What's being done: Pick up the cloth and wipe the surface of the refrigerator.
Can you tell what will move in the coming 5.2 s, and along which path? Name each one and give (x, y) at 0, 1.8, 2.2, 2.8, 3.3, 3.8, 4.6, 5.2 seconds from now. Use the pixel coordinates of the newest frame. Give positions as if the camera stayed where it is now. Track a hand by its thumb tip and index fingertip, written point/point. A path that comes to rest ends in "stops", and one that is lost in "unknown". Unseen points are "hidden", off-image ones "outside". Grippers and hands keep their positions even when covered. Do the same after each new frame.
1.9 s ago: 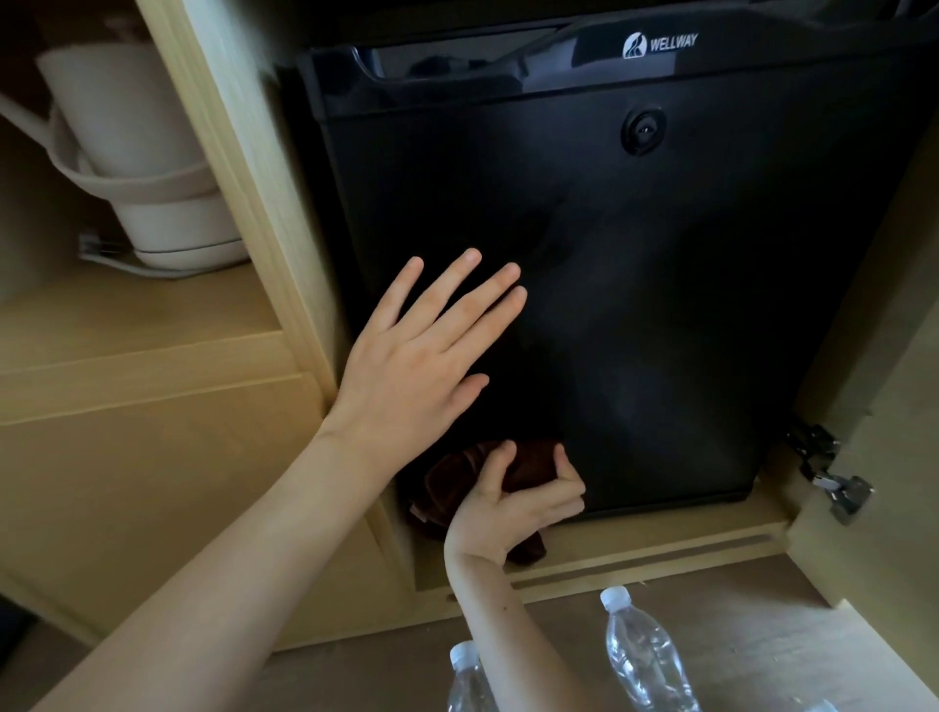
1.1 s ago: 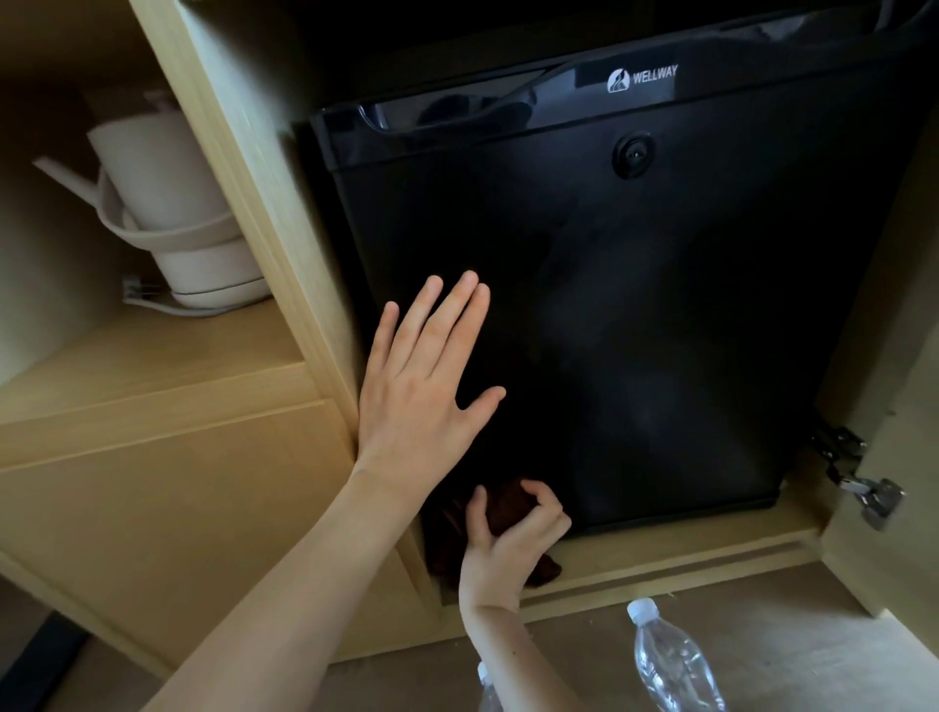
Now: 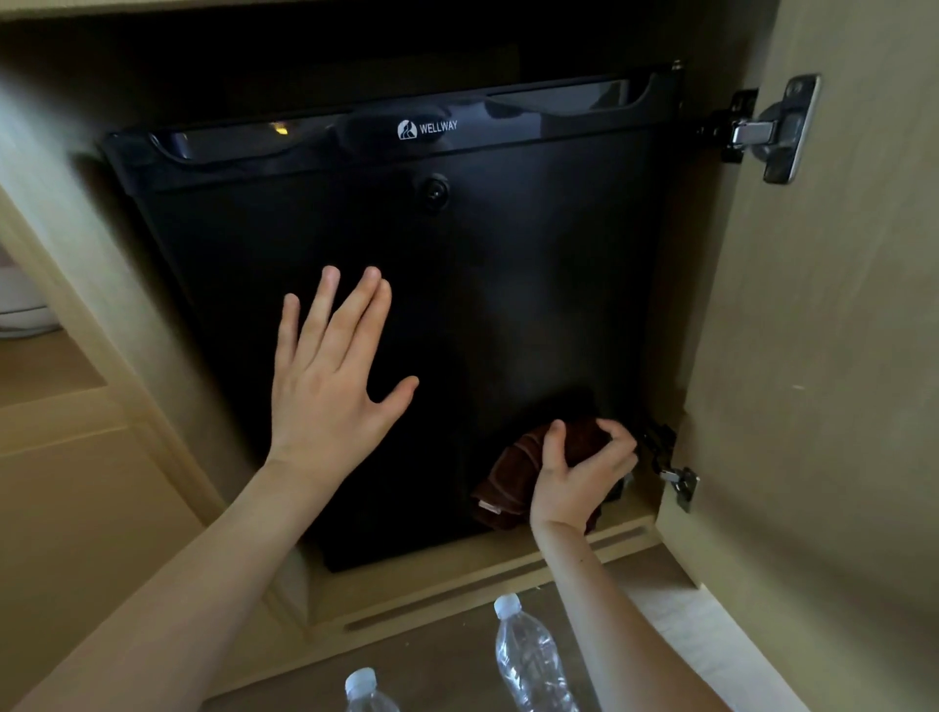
dark brown cloth: (540, 473) hidden hidden (372, 484) (444, 368) (460, 352) (379, 332) (368, 367)
left hand: (405, 367)/(369, 278) (394, 372)/(379, 292) (361, 392)/(343, 317) (320, 339)/(283, 249) (318, 332)/(275, 244) (329, 326)/(281, 250) (262, 323)/(236, 244) (273, 319)/(245, 247)

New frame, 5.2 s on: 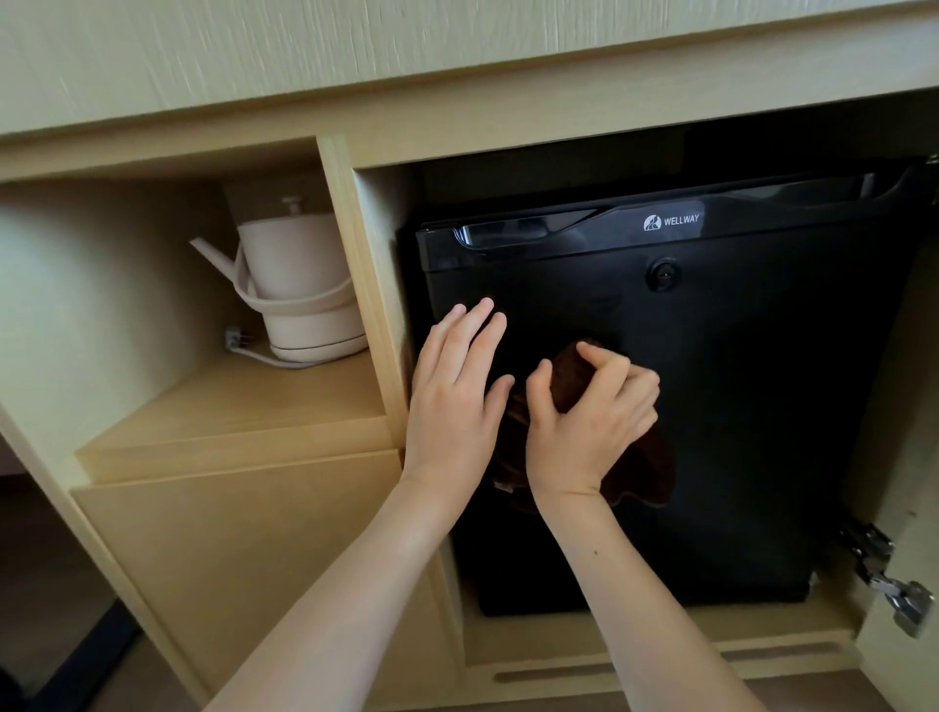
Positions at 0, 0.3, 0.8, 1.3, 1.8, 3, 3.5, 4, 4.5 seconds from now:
dark brown cloth: (580, 423) (583, 508) (572, 520) (624, 465) (663, 437) (687, 482) (706, 477) (717, 472) (661, 491)
left hand: (501, 372)/(493, 312) (502, 372)/(492, 312) (520, 377)/(493, 305) (518, 375)/(492, 308) (528, 378)/(503, 309) (567, 376)/(551, 314) (574, 383)/(566, 315) (578, 387)/(567, 319) (571, 395)/(572, 327)
right hand: (546, 363)/(586, 355) (551, 457)/(585, 449) (547, 468)/(583, 464) (594, 407)/(631, 402) (653, 370)/(688, 369) (736, 426)/(767, 435) (757, 419)/(788, 426) (771, 410)/(803, 418) (718, 436)/(746, 443)

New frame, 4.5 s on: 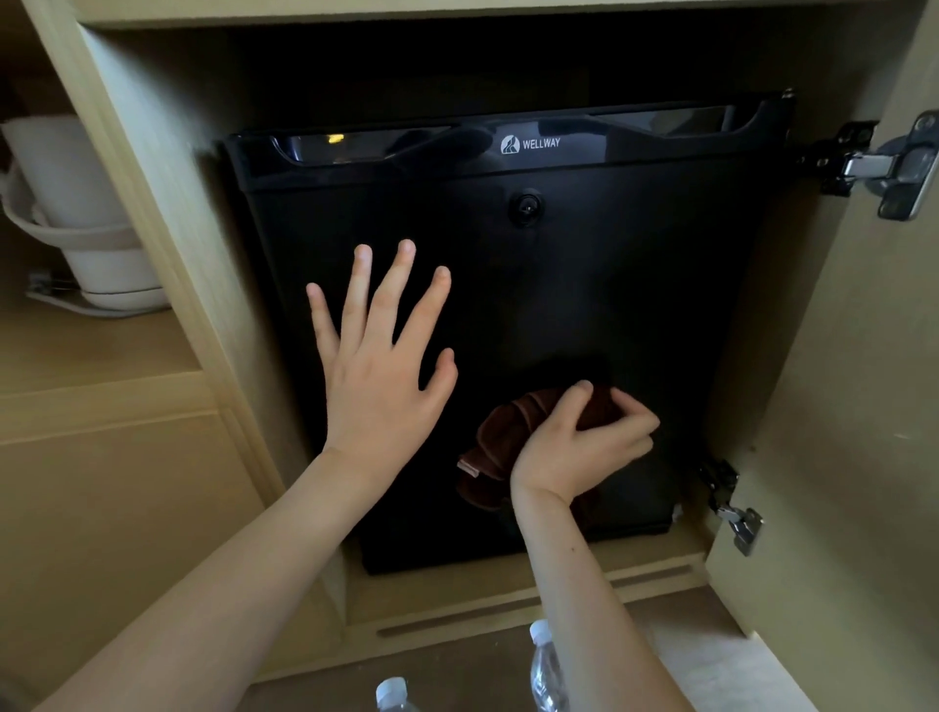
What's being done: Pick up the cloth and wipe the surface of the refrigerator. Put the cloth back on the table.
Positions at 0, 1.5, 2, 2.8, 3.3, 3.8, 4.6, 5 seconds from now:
dark brown cloth: (531, 440) hidden hidden hidden hidden hidden outside outside

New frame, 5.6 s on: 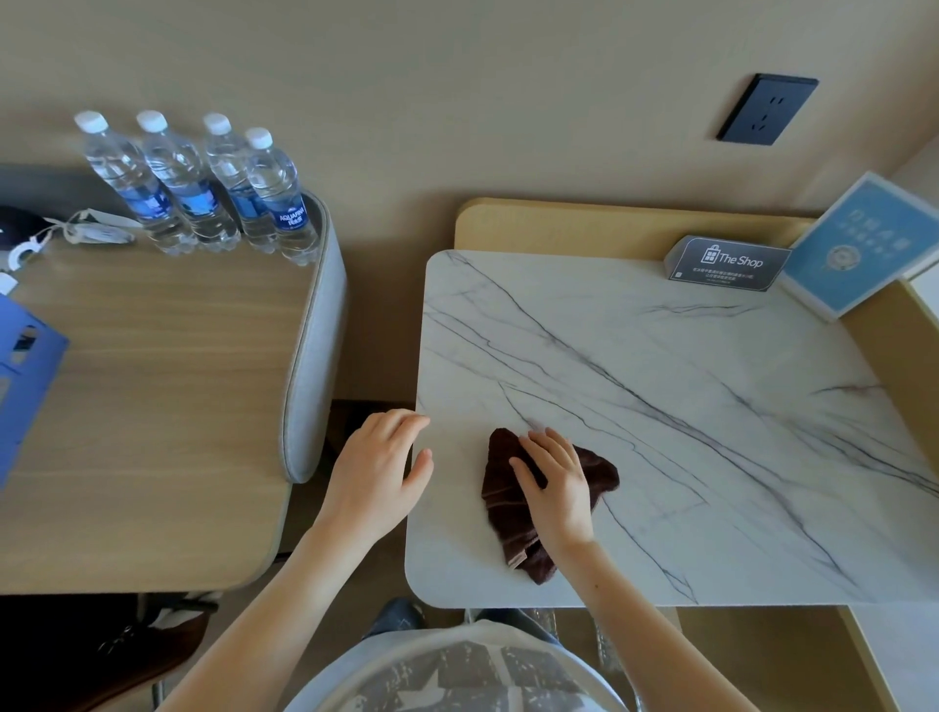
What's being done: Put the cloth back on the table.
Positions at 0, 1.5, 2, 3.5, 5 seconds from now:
dark brown cloth: (537, 499) (536, 497) (466, 464) (502, 327) (499, 301)
left hand: (425, 448)/(428, 419) (410, 446)/(412, 419) (365, 406)/(367, 379) (432, 371)/(426, 352) (519, 523)/(513, 478)
right hand: (515, 465)/(522, 442) (487, 454)/(508, 444) (501, 413)/(513, 413) (475, 337)/(474, 315) (570, 509)/(568, 481)

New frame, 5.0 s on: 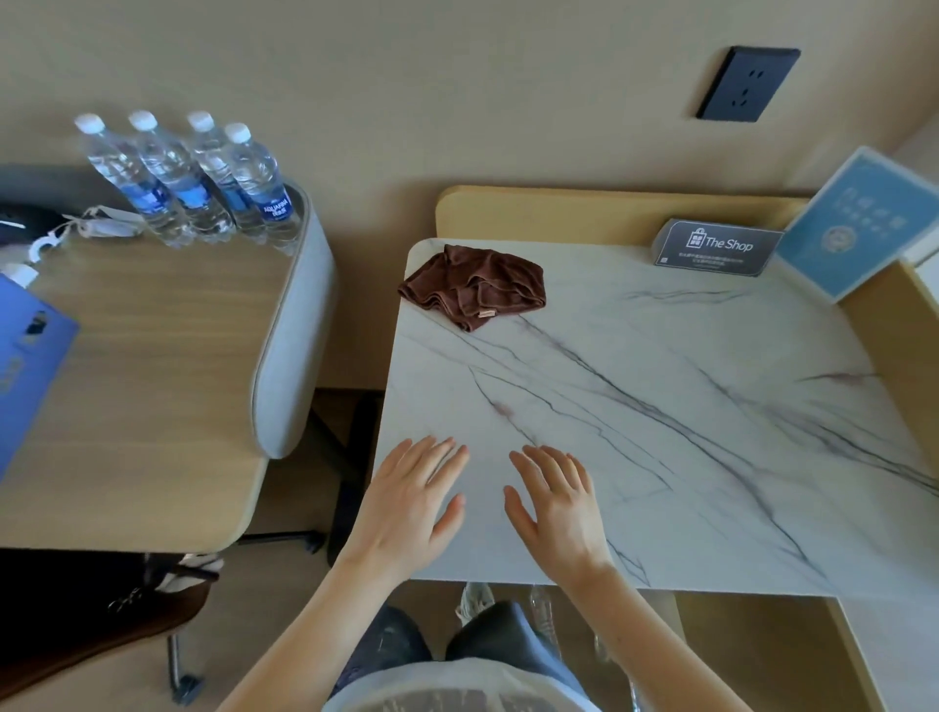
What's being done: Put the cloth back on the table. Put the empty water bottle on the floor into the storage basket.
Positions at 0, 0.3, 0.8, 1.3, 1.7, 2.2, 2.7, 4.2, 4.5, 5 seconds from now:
empty clear plastic bottle: (543, 617) (543, 617) (543, 617) (543, 617) (543, 617) (543, 617) (543, 617) (543, 619) (550, 617) (568, 644)
empty clear plastic bottle: (604, 627) (604, 627) (604, 627) (604, 627) (604, 627) (604, 627) (604, 627) (599, 618) (593, 619) (622, 650)
left hand: (462, 497)/(462, 456) (424, 589)/(432, 536) outside outside outside outside outside (559, 640)/(535, 618) (559, 640)/(543, 632) (588, 677)/(582, 664)
right hand: (514, 486)/(519, 460) (475, 588)/(489, 547) outside outside outside outside outside (589, 629)/(612, 618) (589, 638)/(606, 625) (614, 675)/(633, 658)

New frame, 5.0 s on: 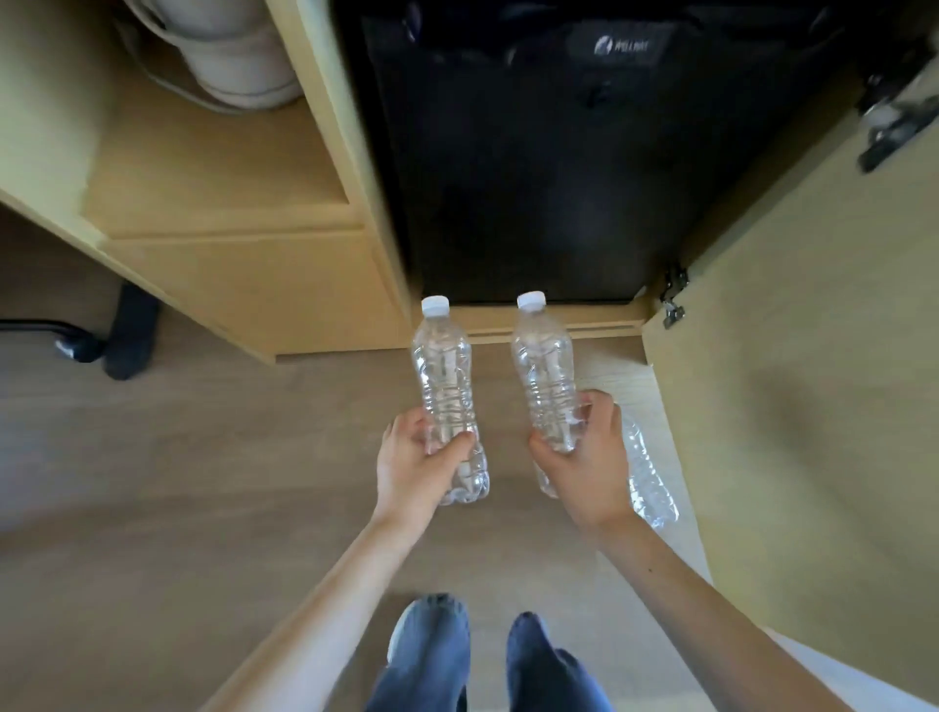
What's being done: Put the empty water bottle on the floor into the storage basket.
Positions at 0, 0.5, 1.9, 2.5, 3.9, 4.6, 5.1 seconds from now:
empty clear plastic bottle: (448, 399) hidden hidden hidden hidden hidden outside
empty clear plastic bottle: (547, 392) hidden hidden hidden hidden hidden outside

